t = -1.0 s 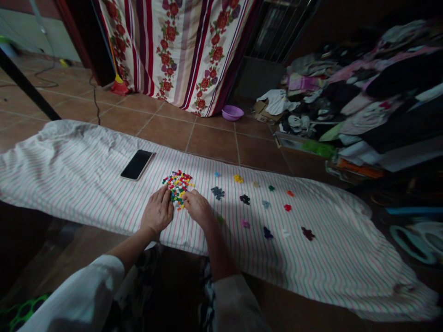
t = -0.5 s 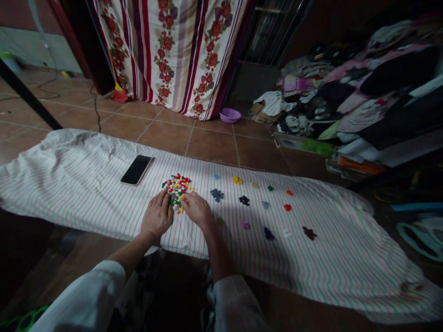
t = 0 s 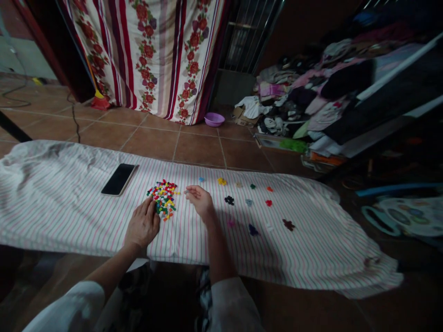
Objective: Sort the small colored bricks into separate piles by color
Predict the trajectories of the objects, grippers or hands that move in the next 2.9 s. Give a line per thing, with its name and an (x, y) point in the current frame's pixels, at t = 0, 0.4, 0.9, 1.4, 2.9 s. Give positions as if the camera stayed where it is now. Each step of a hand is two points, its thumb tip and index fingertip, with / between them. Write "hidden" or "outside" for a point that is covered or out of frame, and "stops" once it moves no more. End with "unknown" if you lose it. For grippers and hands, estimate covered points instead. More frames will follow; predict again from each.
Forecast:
small white brick: (186, 192) (220, 189) (239, 194) (257, 200) (254, 205)
right hand: (187, 194)/(185, 190) (221, 192)/(219, 188) unknown

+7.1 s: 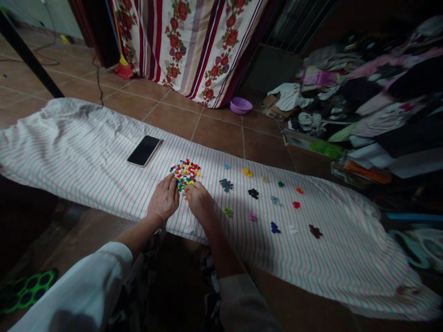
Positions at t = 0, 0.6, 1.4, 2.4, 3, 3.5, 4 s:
small white brick: hidden hidden (183, 190) (201, 178) (236, 177) (247, 181) (293, 202)
right hand: (189, 192)/(185, 192) (191, 189)/(185, 188) (183, 193)/(183, 194) (203, 185)/(200, 182) (238, 178)/(234, 176) (249, 181)/(244, 179) (296, 204)/(292, 199)

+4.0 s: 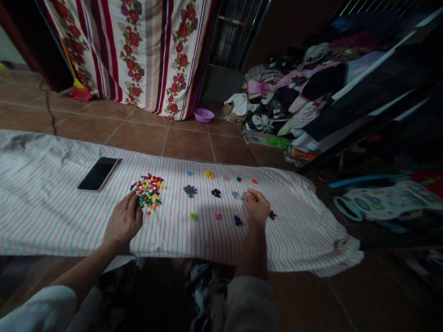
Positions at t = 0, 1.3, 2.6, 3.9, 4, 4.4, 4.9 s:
small tan brick: hidden hidden hidden (174, 189) (181, 186) (196, 181) (212, 185)
left hand: (140, 208)/(141, 195) (140, 208)/(140, 195) (139, 208)/(139, 195) (140, 211)/(143, 209) (140, 211)/(143, 204) (141, 211)/(142, 196) (142, 211)/(143, 195)
right hand: (248, 193)/(246, 190) (243, 197)/(240, 190) (153, 205)/(150, 206) (174, 191)/(172, 191) (181, 189)/(178, 189) (196, 184)/(194, 183) (210, 186)/(208, 184)

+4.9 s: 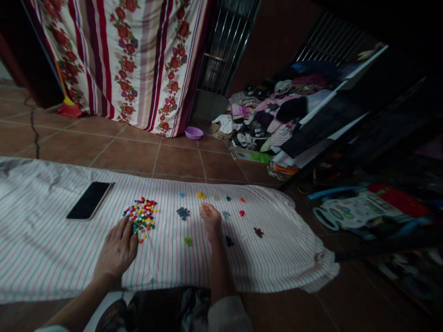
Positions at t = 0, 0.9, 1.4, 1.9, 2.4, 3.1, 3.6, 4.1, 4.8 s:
small tan brick: (203, 207) (220, 196) (218, 196) (218, 197) hidden hidden hidden hidden hidden
left hand: (134, 238)/(135, 221) (135, 237)/(134, 220) (135, 237)/(134, 220) (135, 236)/(134, 219) (134, 235)/(134, 219) (133, 238)/(140, 223) (126, 234)/(126, 226) (129, 233)/(128, 227) (129, 234)/(131, 227)
right hand: (201, 207)/(200, 205) (222, 197)/(218, 195) (221, 197)/(216, 196) (221, 197)/(217, 195) (196, 200)/(191, 197) (148, 231)/(141, 227) (144, 232)/(138, 231) (142, 231)/(137, 229) (142, 229)/(137, 225)

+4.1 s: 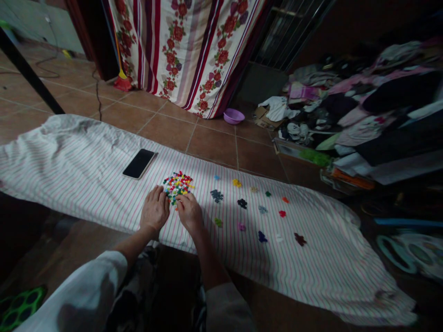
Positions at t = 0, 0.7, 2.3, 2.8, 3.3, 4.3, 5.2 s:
small light blue brick: hidden hidden (178, 192) (184, 191) (191, 190) (229, 193) (221, 177)

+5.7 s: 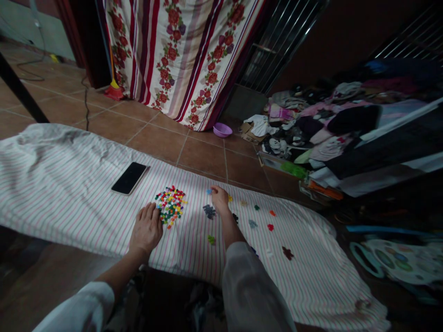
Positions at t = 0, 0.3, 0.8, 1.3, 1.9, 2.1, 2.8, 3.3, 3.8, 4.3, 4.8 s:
small pale brick: hidden hidden hidden hidden hidden hidden hidden hidden (172, 213) (186, 211) (240, 214)
right hand: (214, 192)/(209, 187) (215, 192)/(210, 187) (185, 212)/(180, 209) (175, 219)/(171, 216) (172, 221)/(167, 217) (172, 221)/(166, 217) (169, 222)/(166, 219) (168, 222)/(165, 220) (171, 220)/(168, 217) (187, 216)/(184, 213) (240, 216)/(238, 213)

